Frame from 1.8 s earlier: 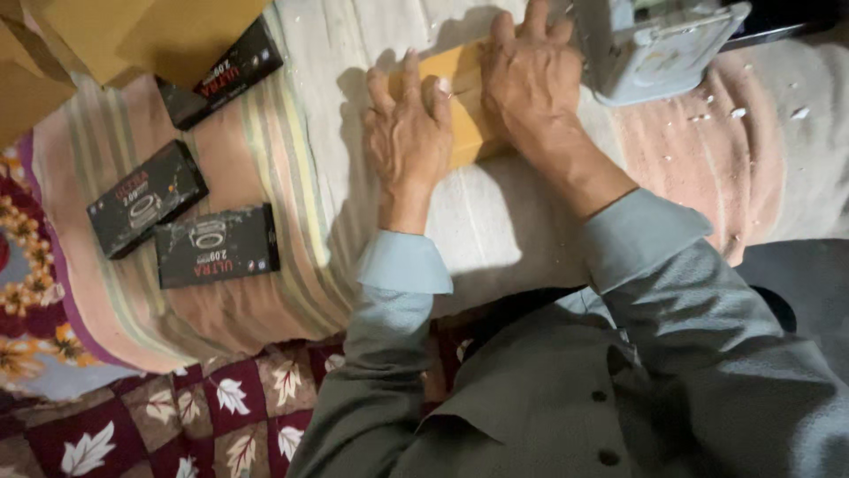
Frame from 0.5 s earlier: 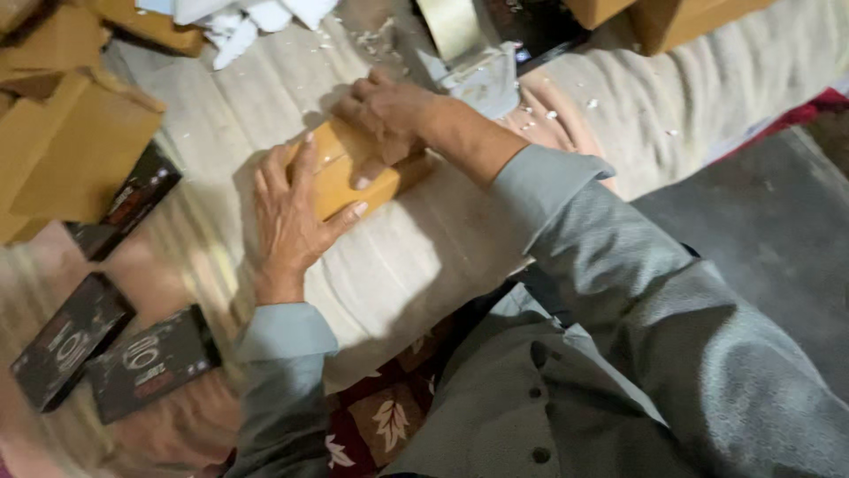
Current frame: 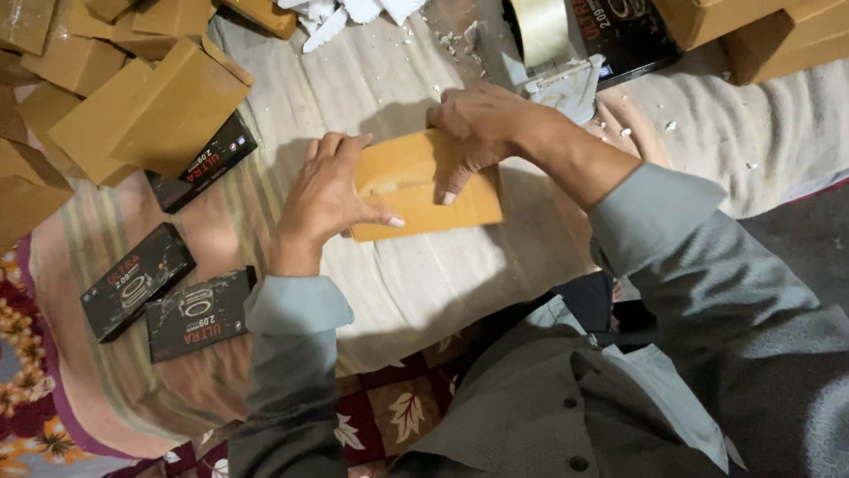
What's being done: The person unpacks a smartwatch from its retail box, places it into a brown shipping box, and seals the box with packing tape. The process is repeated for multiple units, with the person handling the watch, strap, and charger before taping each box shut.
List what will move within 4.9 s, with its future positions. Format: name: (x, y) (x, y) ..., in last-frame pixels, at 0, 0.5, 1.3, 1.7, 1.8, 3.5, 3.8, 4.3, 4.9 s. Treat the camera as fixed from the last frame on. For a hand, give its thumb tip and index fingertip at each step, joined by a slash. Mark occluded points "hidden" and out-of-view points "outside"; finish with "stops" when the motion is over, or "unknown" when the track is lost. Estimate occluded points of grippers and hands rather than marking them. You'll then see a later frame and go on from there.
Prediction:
taped brown shipping box: (424, 183) (397, 135) (399, 148) (401, 141) (395, 141) hidden hidden hidden hidden
black smartwatch box lid: (624, 29) (624, 29) (624, 29) (624, 29) (624, 29) (624, 29) (593, 32) (620, 39) (401, 133)
left hand: (393, 227)/(364, 136) (395, 189)/(367, 163) (377, 94)/(362, 106) (397, 129)/(353, 108) (391, 131)/(329, 123) (718, 28)/(711, 8) (455, 158)/(453, 134) (438, 157)/(436, 146) (349, 160)/(329, 149)
right hand: (455, 203)/(440, 128) (437, 178)/(447, 145) (390, 96)/(414, 77) (393, 96)/(419, 72) (397, 105)/(427, 65) outside (600, 69)/(646, 33) (646, 22)/(679, 24) (446, 157)/(456, 151)

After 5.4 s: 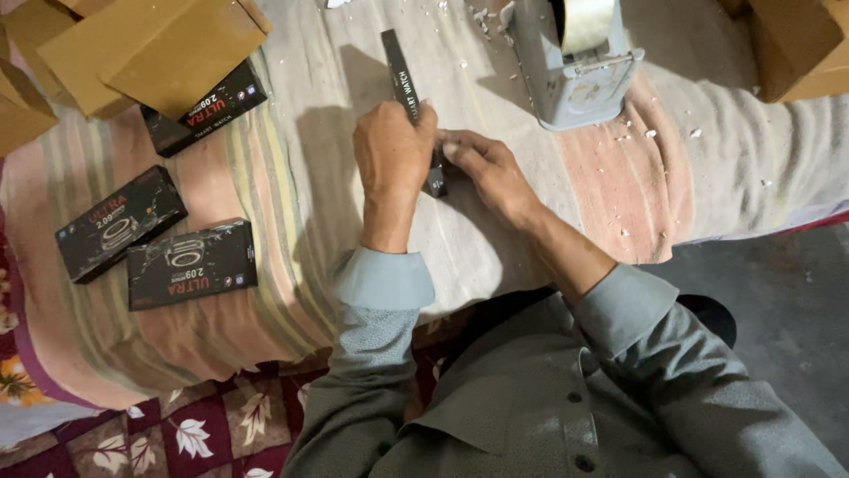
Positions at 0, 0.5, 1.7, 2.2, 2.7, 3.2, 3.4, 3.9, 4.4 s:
black smartwatch box lid: (413, 113) (418, 100) (414, 88) (344, 113) (348, 103) stops
white plastic tray: hidden (437, 97) (470, 106) (514, 93) (496, 153) (319, 139) (343, 151) (459, 140) (479, 138)
smartwatch body: hidden hidden (437, 186) (437, 186) (437, 186) (437, 186) (456, 165) (511, 107) (460, 72)
left hand: (430, 99)/(413, 125) (430, 100)/(415, 128) (417, 149)/(377, 87) (397, 118)/(357, 97) (503, 172)/(484, 93) (284, 108)/(295, 104) (306, 115)/(312, 113) (431, 102)/(412, 56) (452, 100)/(453, 69)
right hand: (448, 148)/(429, 139) (461, 137)/(464, 144) (458, 184)/(487, 91) (574, 111)/(548, 101) (531, 112)/(529, 110) (487, 174)/(488, 158) (442, 212)/(442, 178) (552, 118)/(523, 121) (533, 91)/(497, 101)

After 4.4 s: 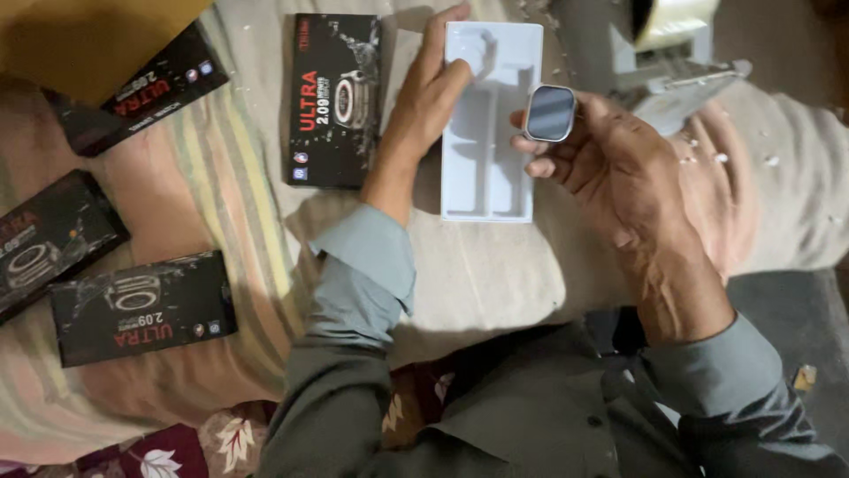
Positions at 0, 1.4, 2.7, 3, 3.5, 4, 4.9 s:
white plastic tray: (491, 122) (499, 144) (395, 100) (408, 107) (422, 106) (474, 118) (444, 121)
smartwatch body: (549, 114) (465, 61) (335, 56) (338, 58) (344, 60) (420, 60) (382, 66)
white charging cable: (486, 141) (486, 141) (486, 141) (486, 141) (526, 81) (454, 137) (436, 150)
long black ribbed strap: hidden hidden (524, 109) (533, 84) (508, 100) (508, 100) (518, 100)
left hand: (459, 67)/(463, 18) (458, 67)/(468, 37) (312, 25)/(315, 30) (307, 34)/(314, 38) (311, 42)/(324, 36) (402, 39)/(410, 37) (355, 45)/(359, 45)
right hand: (601, 98)/(541, 98) (504, 40)/(507, 34) (528, 145)/(554, 128) (517, 124)/(520, 107) (535, 101)/(537, 92) (460, 148)/(481, 107) (552, 137)/(533, 119)

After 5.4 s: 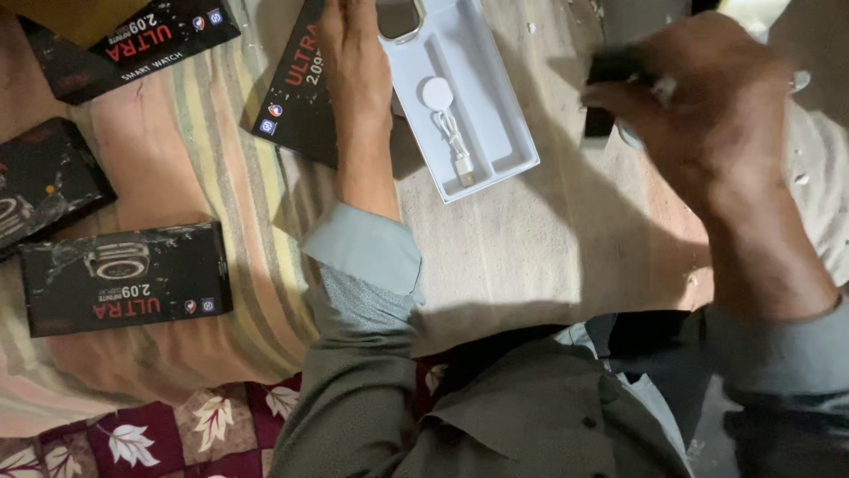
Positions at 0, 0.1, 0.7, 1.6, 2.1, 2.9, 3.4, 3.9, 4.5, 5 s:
white plastic tray: (454, 90) (458, 94) (462, 93) (495, 96) (479, 94) (478, 92) (487, 90) (511, 92) (535, 72) (545, 68)
smartwatch body: (398, 16) (406, 17) (417, 14) (463, 17) (439, 14) (437, 9) (454, 15) (477, 18) outside hidden
white charging cable: (446, 126) (449, 127) (452, 129) (483, 139) (471, 133) (468, 132) (480, 137) (499, 139) (516, 129) (516, 129)
long black ribbed strap: (604, 96) (588, 154) (592, 177) (515, 105) (505, 97) (500, 97) (506, 63) (527, 65) (559, 42) (559, 42)
short black buckle strap: hidden (598, 93) (570, 113) (578, 122) (583, 128) (562, 115) (518, 117) (536, 122) (555, 101) (555, 101)
white paper leaflet: hidden hidden hidden hidden hidden hidden hidden hidden outside (501, 34)
left hand: outside/(372, 10) outside/(374, 8) outside outside outside outside outside outside (435, 44)/(395, 33) (505, 45)/(498, 78)
right hand: (593, 85)/(615, 66) (594, 115)/(607, 100) (575, 133)/(595, 122) (532, 72)/(551, 69) (632, 139)/(636, 125) (574, 116)/(585, 109) (530, 86)/(534, 85) (552, 96)/(556, 89) (619, 65)/(612, 98) (621, 62)/(614, 72)

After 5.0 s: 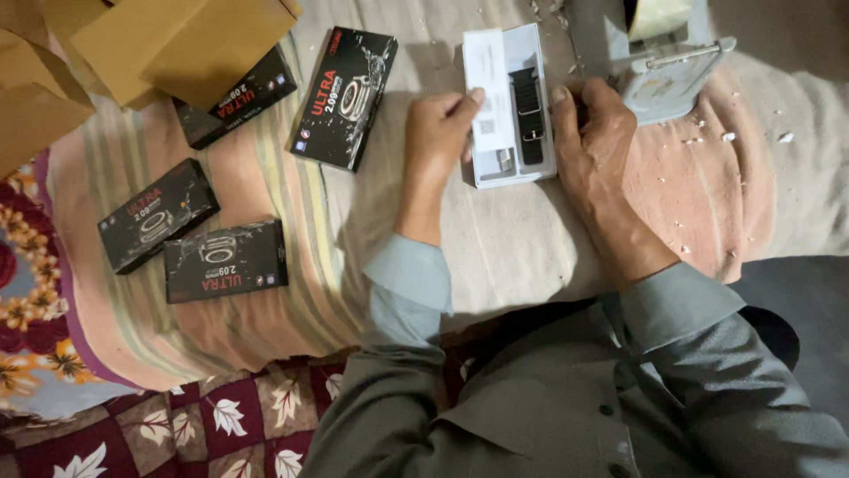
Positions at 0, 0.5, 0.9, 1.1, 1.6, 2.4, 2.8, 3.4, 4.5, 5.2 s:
black smartwatch box lid: (344, 98) (344, 98) (344, 98) (344, 98) (344, 98) (339, 94) (348, 72) (678, 208) (662, 208) (576, 195)
white plastic tray: (515, 106) (511, 114) (501, 140) (520, 148) (642, 125) (610, 176) (611, 198) (630, 238) hidden hidden
smartwatch body: hidden hidden hidden hidden (698, 52) (671, 122) (649, 136) hidden hidden hidden
white charging cable: (504, 159) (504, 159) (478, 188) (472, 191) (502, 192) (559, 194) (558, 220) hidden hidden hidden
long black ribbed strap: (523, 84) (523, 84) (514, 116) (544, 134) (627, 167) (530, 249) (548, 274) hidden hidden hidden
short black buckle strap: (529, 126) (529, 126) (519, 168) (510, 186) (580, 191) hidden hidden hidden hidden hidden
white paper leaflet: (488, 90) (481, 99) (477, 110) (515, 102) (625, 128) (603, 211) (607, 224) (604, 261) hidden hidden
left hand: (480, 95)/(482, 119) (467, 104)/(468, 123) (455, 114)/(463, 121) (490, 102)/(495, 112) (602, 101)/(588, 100) (424, 88)/(383, 63) (375, 104)/(319, 47) (633, 262)/(595, 143) (602, 285)/(640, 170) (512, 190)/(460, 146)
right hand: (561, 91)/(564, 100) (539, 110)/(562, 100) (531, 142)/(531, 140) (544, 169)/(530, 166) (637, 181)/(624, 161) (630, 193)/(611, 190) (633, 209)/(622, 183) (640, 219)/(627, 202) (660, 214)/(629, 184) (643, 208)/(643, 186)

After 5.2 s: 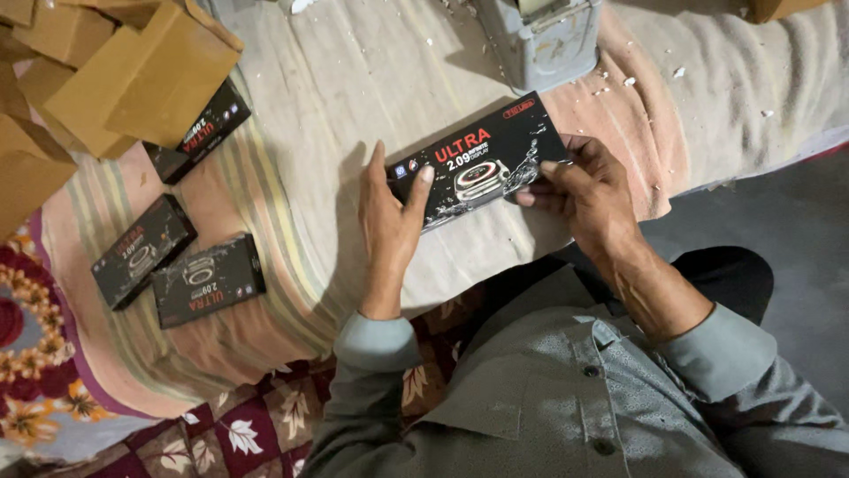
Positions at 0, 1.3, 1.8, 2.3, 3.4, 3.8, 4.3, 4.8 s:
black smartwatch box lid: (478, 161) (459, 163) (399, 113) stops
open brown shipping box: (172, 80) (172, 80) (172, 80) (129, 92) (476, 185) (482, 189) (405, 169) (329, 166)
left hand: (430, 170)/(381, 142) (396, 153)/(405, 163) (288, 102)/(265, 86) (226, 52)/(204, 44) (447, 129)/(458, 74) (458, 129)/(474, 122) (377, 138)/(391, 118) (231, 162)/(283, 138)
right hand: (550, 164)/(549, 146) (531, 163)/(534, 146) (477, 156)/(490, 129) (467, 177)/(465, 164) (547, 91)/(538, 140) (548, 93)/(513, 118) (471, 158)/(478, 117) (441, 119)/(447, 80)

